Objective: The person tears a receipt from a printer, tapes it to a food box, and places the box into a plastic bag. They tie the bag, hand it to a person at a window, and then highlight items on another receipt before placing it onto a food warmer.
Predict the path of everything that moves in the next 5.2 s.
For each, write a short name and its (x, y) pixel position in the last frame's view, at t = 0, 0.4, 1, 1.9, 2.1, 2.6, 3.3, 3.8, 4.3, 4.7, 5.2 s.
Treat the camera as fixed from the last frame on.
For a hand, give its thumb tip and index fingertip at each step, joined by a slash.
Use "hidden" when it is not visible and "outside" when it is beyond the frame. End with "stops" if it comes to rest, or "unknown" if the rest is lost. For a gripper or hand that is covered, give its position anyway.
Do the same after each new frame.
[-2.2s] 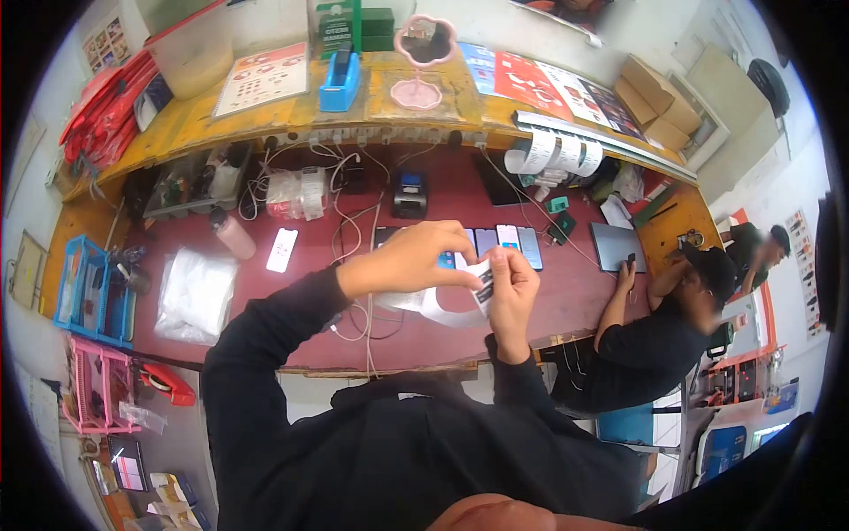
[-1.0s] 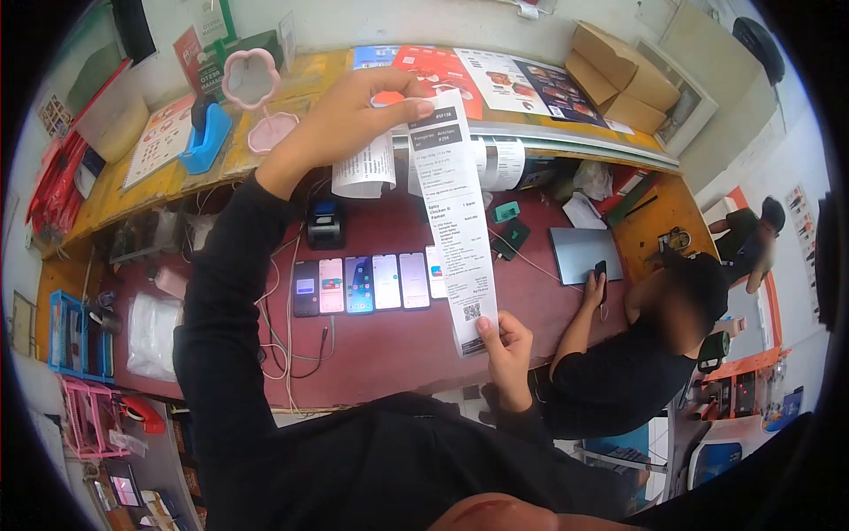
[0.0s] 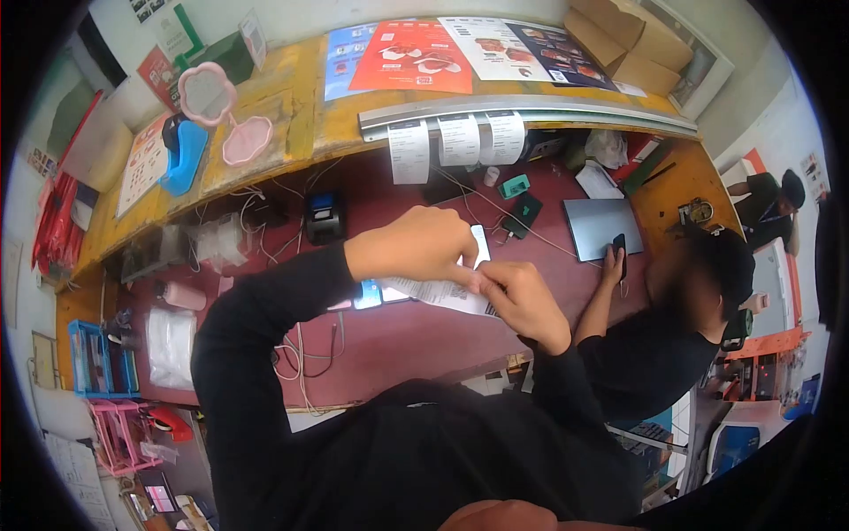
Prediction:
long white printed receipt: (444, 292) (531, 278) (486, 224) (525, 141) (532, 136) (532, 136) (532, 136) (532, 136) (532, 136) (532, 136) hidden
curled white receipt: (409, 153) (409, 153) (409, 153) (409, 149) (409, 148) (408, 133) outside outside hidden hidden hidden
white order slip with black header: hidden (485, 255) (478, 221) (401, 220) (397, 217) (376, 227) (356, 335) (356, 328) (318, 313) (336, 340) (251, 396)
second white order slip with black header: hidden hidden hidden hidden hidden hidden hidden hidden hidden (376, 351) (250, 371)
left hand: (478, 287)/(466, 266) (508, 232)/(503, 233) (490, 234)/(477, 223) (403, 162)/(395, 155) (405, 174)/(401, 170) (378, 190)/(355, 140) (340, 297)/(326, 280) (343, 291)/(334, 274) (297, 294)/(289, 288) (332, 356)/(326, 336) (242, 367)/(241, 351)
right hand: (478, 281)/(480, 283) (552, 232)/(539, 232) (508, 234)/(501, 212) (536, 131)/(533, 113) (522, 133)/(524, 104) (427, 121)/(423, 107) outside outside (309, 273)/(291, 231) (356, 321)/(363, 315) (262, 363)/(239, 348)

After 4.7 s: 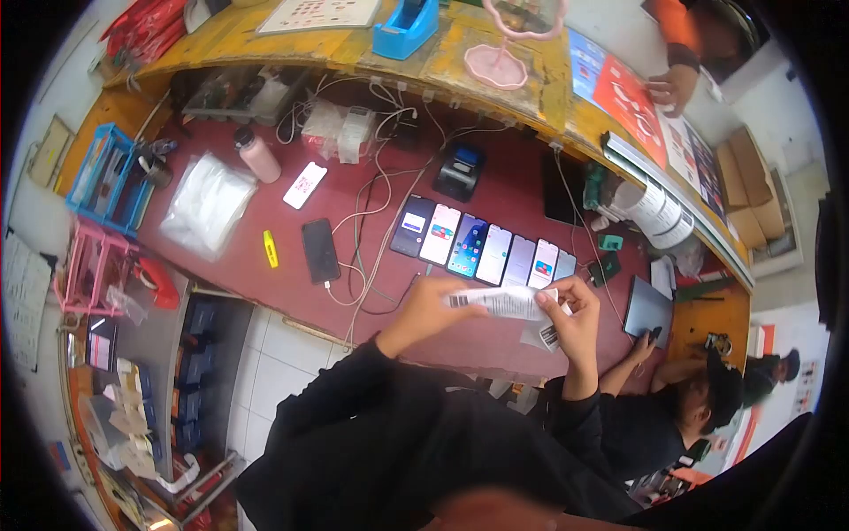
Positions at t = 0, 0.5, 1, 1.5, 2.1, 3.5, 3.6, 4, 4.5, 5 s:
white order slip with black header: (497, 303) (379, 322) (226, 352) (212, 431) (258, 299) (251, 257) stops
second white order slip with black header: (544, 332) (424, 299) hidden hidden hidden hidden hidden hidden hidden hidden
yellow highlighter: (271, 248) (271, 248) (271, 248) (274, 259) (290, 244) (272, 245) (268, 253) (282, 239) (281, 242) (286, 247)
left hand: (479, 316)/(477, 292) (394, 287)/(398, 267) (198, 344)/(187, 331) (202, 440)/(194, 430) (254, 296)/(233, 283) (261, 270)/(240, 248) stops
right hand: (539, 297)/(547, 295) (446, 297)/(442, 270) (235, 359)/(215, 311) (251, 246)/(252, 227) (276, 245)/(284, 246) (256, 249)/(257, 244) (253, 257)/(255, 251) (268, 241)/(269, 237) (264, 245)/(269, 244) (267, 253)/(275, 250)

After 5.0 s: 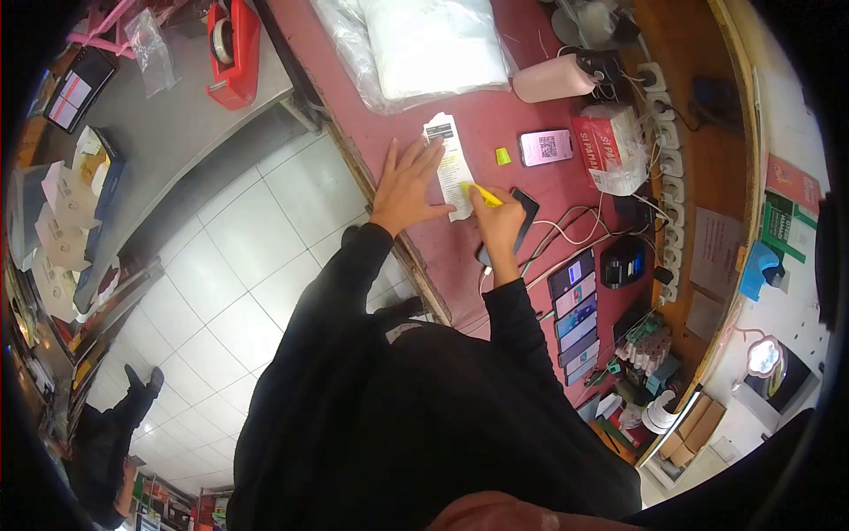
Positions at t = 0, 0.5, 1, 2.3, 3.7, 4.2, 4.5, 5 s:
white order slip with black header: (451, 167) (455, 163) (450, 166) (408, 136) (408, 136) (411, 134) (394, 165) (189, 258)
second white order slip with black header: hidden hidden hidden (454, 177) (454, 177) (456, 180) (447, 199) (203, 347)
yellow highlighter: (487, 195) (495, 201) (499, 178) (487, 201) (497, 170) (493, 154) hidden hidden
left hand: (449, 207)/(442, 147) (450, 210)/(443, 146) (444, 193)/(445, 151) (450, 207)/(451, 158) (451, 211)/(450, 157) (447, 192)/(451, 160) (386, 169)/(348, 135) (174, 318)/(118, 290)
right hand: (471, 190)/(478, 191) (485, 193)/(493, 196) (511, 173)/(492, 167) (477, 191)/(481, 190) (489, 167)/(503, 153) (476, 149)/(492, 134) (462, 172)/(456, 157) (165, 240)/(173, 249)

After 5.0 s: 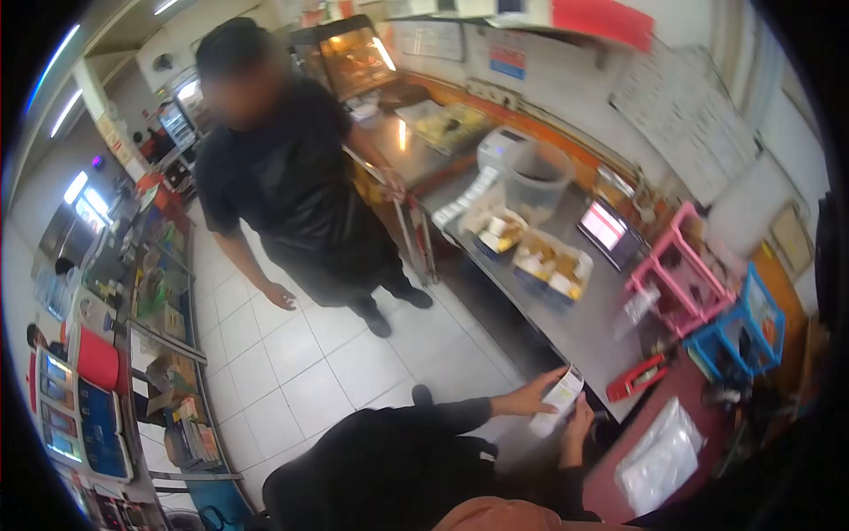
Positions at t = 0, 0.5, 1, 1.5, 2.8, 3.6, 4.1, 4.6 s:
white order slip with black header: (557, 401) (405, 236) (348, 164) (323, 145) (316, 38) (319, 36) hidden hidden
second white order slip with black header: (505, 411) (401, 248) (336, 144) (315, 124) (305, 37) (306, 35) hidden hidden
left hand: (554, 410)/(564, 364) (393, 226)/(401, 226) (335, 148)/(341, 150) (312, 129)/(316, 130) (305, 33)/(305, 30) (307, 29)/(308, 29) (332, 96)/(334, 98) (380, 128)/(384, 130)
right hand: (582, 396)/(570, 395) (391, 223)/(402, 201) (385, 147)/(391, 135) (325, 130)/(315, 126) (310, 32)/(307, 29) (313, 32)/(311, 28) (263, 54)/(271, 54) (245, 81)/(259, 75)

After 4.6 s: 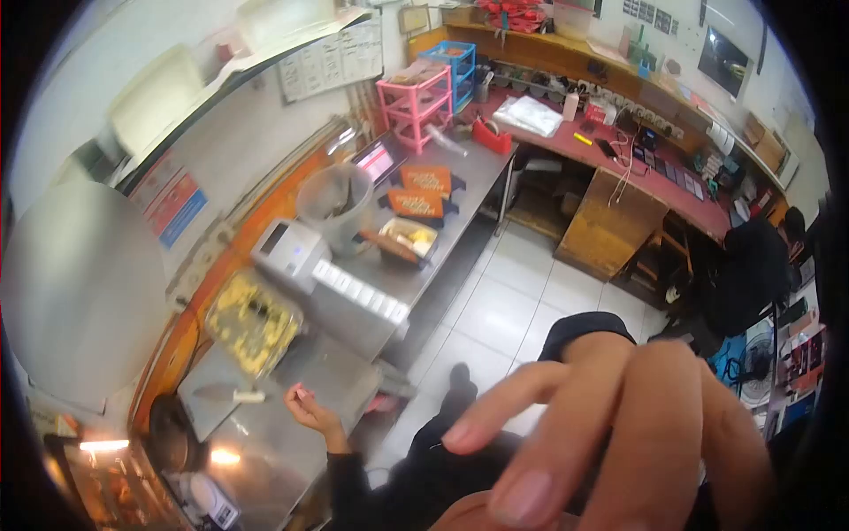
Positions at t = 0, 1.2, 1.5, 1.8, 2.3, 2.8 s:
small white receipt: hidden (442, 170) (486, 137) (479, 133) (468, 120) (425, 217)
black pen: hidden hidden (478, 110) (478, 100) (462, 115) (422, 171)
left hand: (300, 392)/(301, 386) (444, 158)/(440, 159) (489, 136)/(482, 131) (479, 131)/(475, 131) (468, 110)/(449, 122) (423, 207)/(425, 214)
right hand: (749, 464)/outside (493, 106)/(493, 107) (479, 113)/(480, 110) (478, 99)/(476, 99) (467, 117)/(466, 125) (424, 172)/(418, 170)

